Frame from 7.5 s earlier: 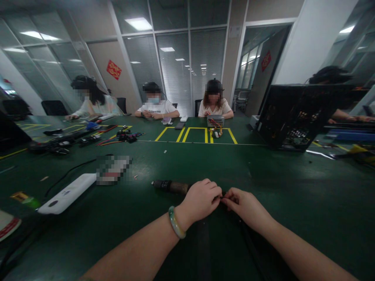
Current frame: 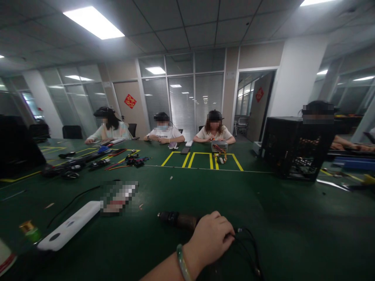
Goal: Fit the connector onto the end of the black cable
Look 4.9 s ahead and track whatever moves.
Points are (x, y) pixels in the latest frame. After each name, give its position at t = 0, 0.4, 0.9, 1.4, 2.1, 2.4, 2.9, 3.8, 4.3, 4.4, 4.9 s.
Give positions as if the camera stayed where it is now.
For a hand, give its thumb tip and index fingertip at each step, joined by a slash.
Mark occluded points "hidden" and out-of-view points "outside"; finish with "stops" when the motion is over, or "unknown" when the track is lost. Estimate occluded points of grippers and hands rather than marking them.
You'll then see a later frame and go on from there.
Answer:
left hand: (234, 240)/(234, 236) (233, 240)/(232, 237) (233, 238)/(232, 236) (233, 235)/(233, 232) (232, 234)/(235, 231) (231, 233)/(232, 228) stops

